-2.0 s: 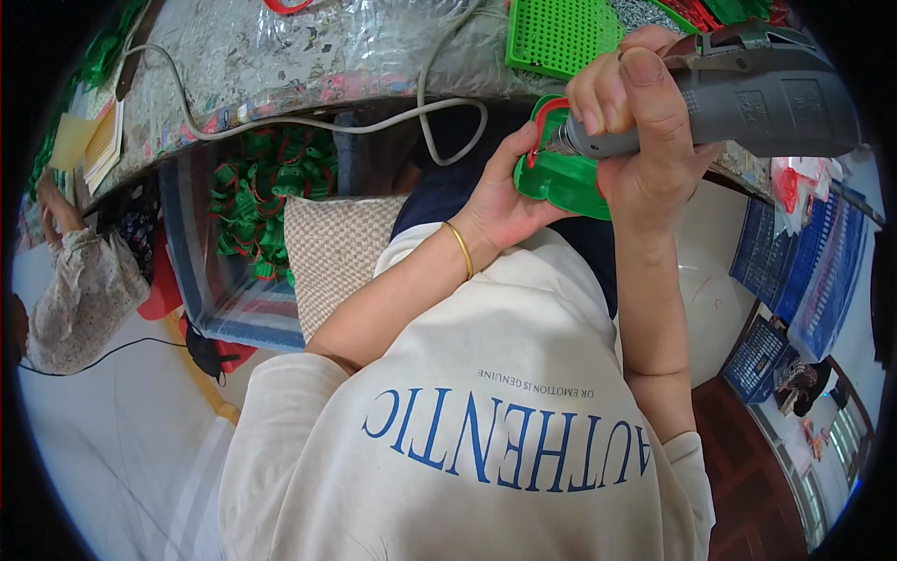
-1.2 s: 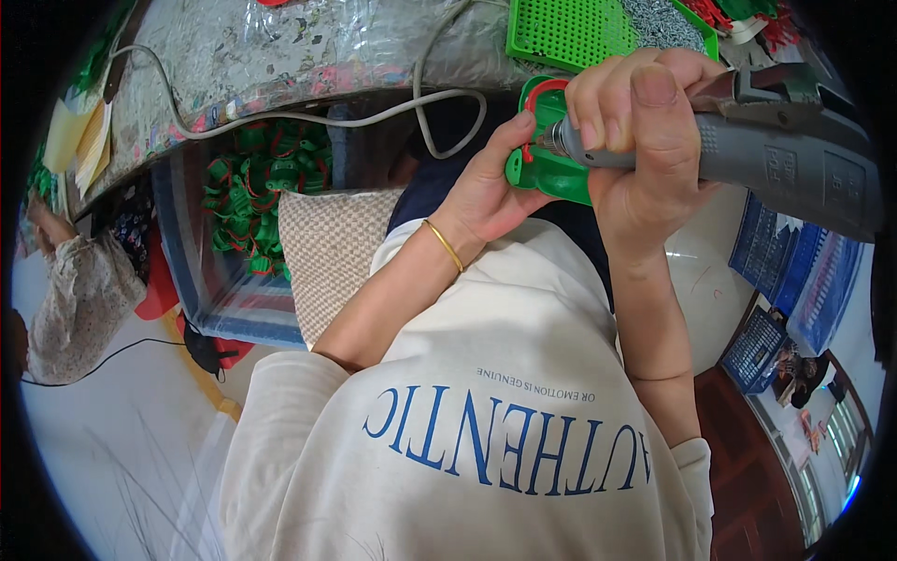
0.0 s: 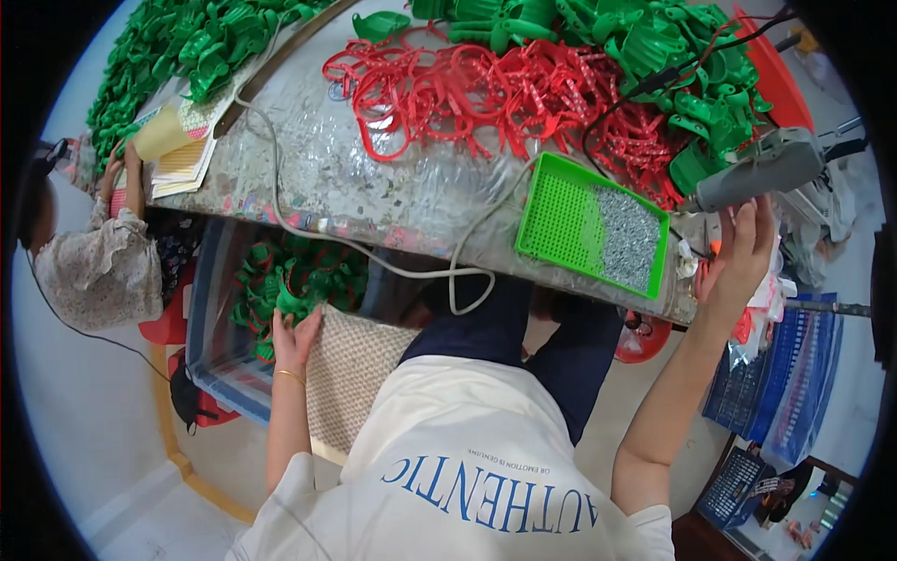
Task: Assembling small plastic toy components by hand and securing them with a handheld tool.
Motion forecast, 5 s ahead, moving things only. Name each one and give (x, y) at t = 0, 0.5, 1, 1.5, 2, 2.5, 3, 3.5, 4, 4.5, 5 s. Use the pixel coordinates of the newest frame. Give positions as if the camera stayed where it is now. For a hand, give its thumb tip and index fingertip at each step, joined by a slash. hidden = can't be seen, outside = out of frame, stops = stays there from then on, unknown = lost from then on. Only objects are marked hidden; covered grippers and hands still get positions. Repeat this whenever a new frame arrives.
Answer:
grey electric screwdriver: (757, 171) (735, 139) stops
green plastic toy jaw shell: hidden hidden (589, 56) (469, 103) (512, 257) (428, 229) (426, 231) (506, 268) (538, 298) (547, 306) (553, 312)
red U-shaped toy teeth strip: hidden hidden hidden hidden hidden (471, 138) (484, 163) (495, 236) (545, 268) (571, 277) (577, 280)
left hand: (275, 310)/(294, 306) (558, 118)/(557, 90) (591, 79)/(593, 63) (453, 132)/(446, 120) (479, 277)/(477, 234) (379, 212)/(442, 199) (382, 216)/(441, 202) (462, 237)/(525, 241) (503, 273)/(554, 275) (535, 315)/(546, 260) (550, 327)/(551, 262)
right hand: (748, 206)/(754, 189) (660, 277)/(660, 263) (593, 320)/(595, 306) (570, 296)/(571, 282) (535, 238)/(530, 226) (467, 162)/(471, 138) (511, 157)/(509, 141) (523, 232)/(526, 221) (575, 288)/(575, 278) (583, 300)/(582, 293) (583, 298)/(581, 293)

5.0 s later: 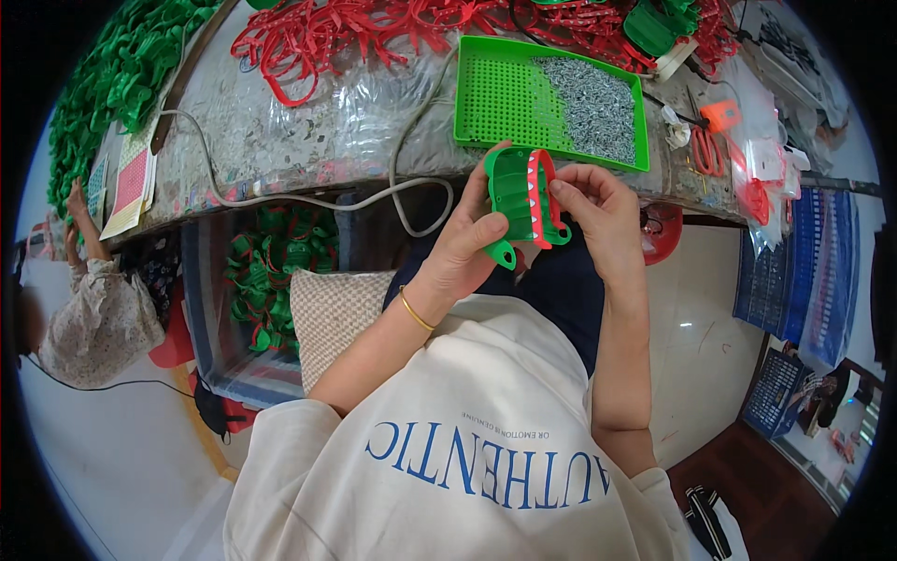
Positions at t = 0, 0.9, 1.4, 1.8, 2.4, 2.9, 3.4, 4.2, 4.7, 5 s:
grey electric screwdriver: outside outside outside outside outside outside (635, 59) (625, 60) stops
green plastic toy jaw shell: (516, 201) (515, 208) (511, 218) (509, 221) (543, 214) (544, 209) (537, 207) stops
red U-shaped toy teeth strip: (540, 160) (522, 162) (515, 169) (514, 175) (548, 165) (547, 162) (541, 162) (535, 162) stops
left hand: (507, 215)/(504, 148) (525, 228)/(506, 153) (466, 199)/(525, 167) (471, 204)/(518, 168) (511, 183)/(559, 173) (513, 182)/(570, 192) (503, 181)/(563, 190) stops
right hand: (556, 182)/(554, 178) (548, 187)/(549, 182) (550, 207)/(552, 173) (675, 115)/(681, 104) outside outside (578, 52)/(583, 49) stops

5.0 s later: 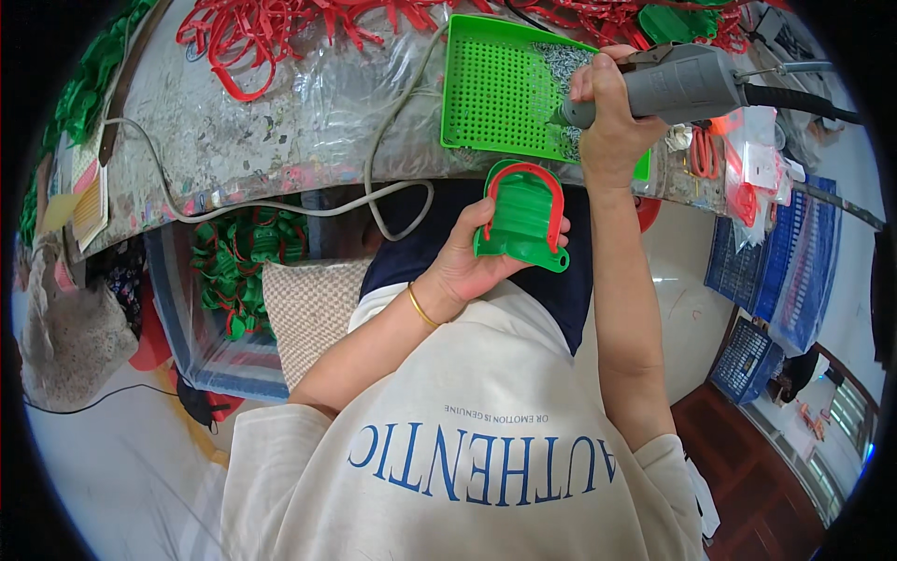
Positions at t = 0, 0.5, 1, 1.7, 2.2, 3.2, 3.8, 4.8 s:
grey electric screwdriver: (662, 87) (664, 92) (698, 152) (687, 178) (678, 85) (694, 99) (697, 233) (747, 170)
right hand: (595, 57)/(603, 50) (598, 55)/(604, 48) (620, 101)/(623, 84) (614, 121)/(615, 109) (613, 48)/(616, 39) (639, 58)/(642, 46) (630, 194)/(626, 166) (686, 118)/(687, 85)

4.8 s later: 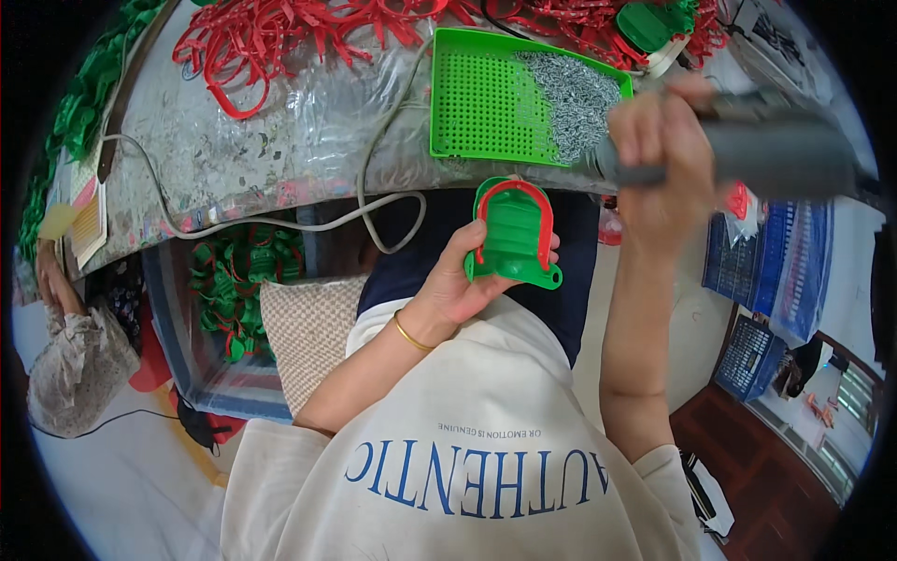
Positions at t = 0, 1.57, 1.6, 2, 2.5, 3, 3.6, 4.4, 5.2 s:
grey electric screwdriver: (729, 147) (621, 187) (622, 188) (602, 203) (601, 222) (724, 68) (761, 22) hidden hidden
green plastic toy jaw shell: (513, 233) (504, 237) (504, 238) (499, 239) (508, 250) (490, 242) (238, 292) hidden hidden
red U-shaped toy teeth strip: (516, 184) (491, 183) (491, 184) (488, 185) (500, 194) (495, 181) hidden hidden hidden
green plastic toy jaw shell: hidden hidden hidden hidden hidden hidden outside outside (623, 151)
left hand: (479, 216)/(534, 211) (471, 195)/(520, 188) (472, 195)/(521, 188) (471, 198)/(522, 191) (485, 214)/(522, 203) (438, 202)/(526, 208) (215, 303)/(239, 284) (350, 237)/(355, 231) (511, 265)/(508, 177)
right hand: (665, 104)/(664, 74) (548, 157)/(541, 126) (544, 160)/(538, 129) (528, 169)/(529, 144) (535, 208)/(536, 173) (727, 22)/(702, 2) (723, 26)/(729, 12) outside (620, 203)/(627, 191)

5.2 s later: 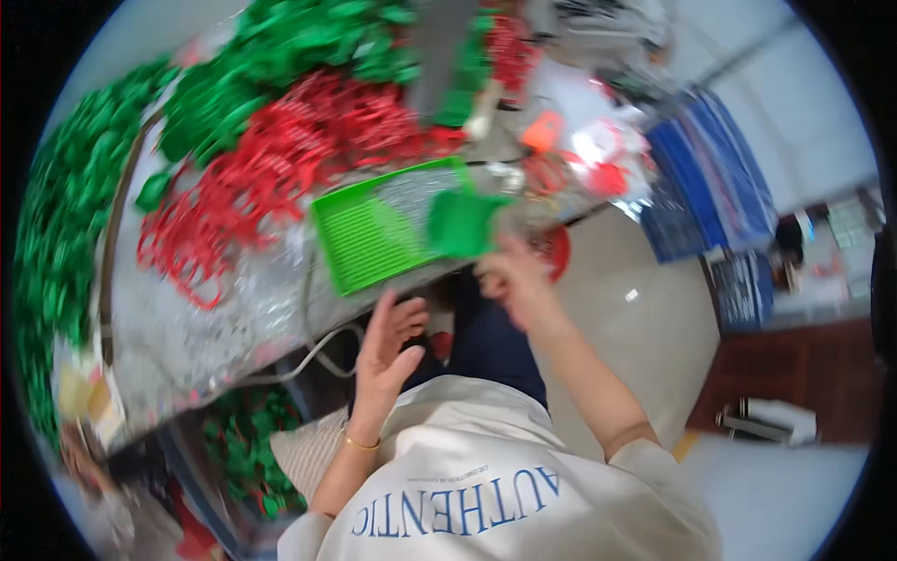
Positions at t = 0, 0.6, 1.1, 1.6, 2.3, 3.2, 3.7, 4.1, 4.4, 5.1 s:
green plastic toy jaw shell: (462, 224) (346, 350) (292, 388) (318, 388) (358, 388) (404, 375) (400, 372) (398, 367) (393, 362) (420, 303)
red U-shaped toy teeth strip: (206, 303) (206, 303) (206, 303) (213, 304) (355, 372) (414, 365) (410, 361) (407, 357) (403, 350) (430, 313)
left hand: (420, 349)/(393, 291) (341, 379)/(323, 303) (249, 408)/(279, 360) (278, 401)/(301, 357) (307, 379)/(356, 351) (366, 363)/(413, 332) (363, 359)/(408, 330) (359, 356)/(402, 325) (354, 352)/(395, 319) (390, 303)/(432, 274)
right hand: (486, 261)/(490, 248) (363, 389)/(367, 392) (310, 344)/(308, 341) (220, 282)/(232, 268) (332, 371)/(328, 363) (748, 545)/(728, 533) outside (752, 508)/(725, 515) (690, 491)/(651, 515) (468, 312)/(473, 294)

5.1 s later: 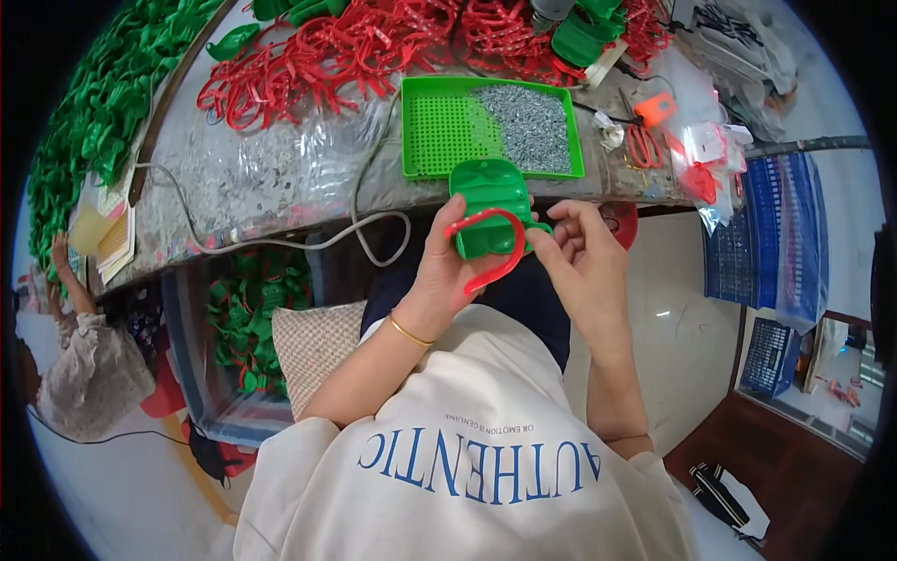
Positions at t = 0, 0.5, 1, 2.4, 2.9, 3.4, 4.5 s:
grey electric screwdriver: (549, 11) hidden hidden hidden hidden outside (560, 76)
green plastic toy jaw shell: (491, 206) (511, 223) (500, 223) (501, 234) (493, 236) (483, 248) (470, 231)
red U-shaped toy teeth strip: (502, 216) (533, 211) (494, 176) (498, 190) (481, 191) (475, 199) (460, 184)
left hand: (460, 192)/(511, 184) (476, 204)/(510, 201) (470, 209)/(511, 192) (514, 259)/(490, 182) (464, 229)/(494, 192) (450, 237)/(493, 202) (436, 217)/(495, 211)
right hand: (536, 236)/(546, 221) (550, 220)/(554, 208) (554, 202)/(556, 186) (531, 214)/(534, 205) (529, 223)/(531, 199) outside (498, 73)/(506, 67)

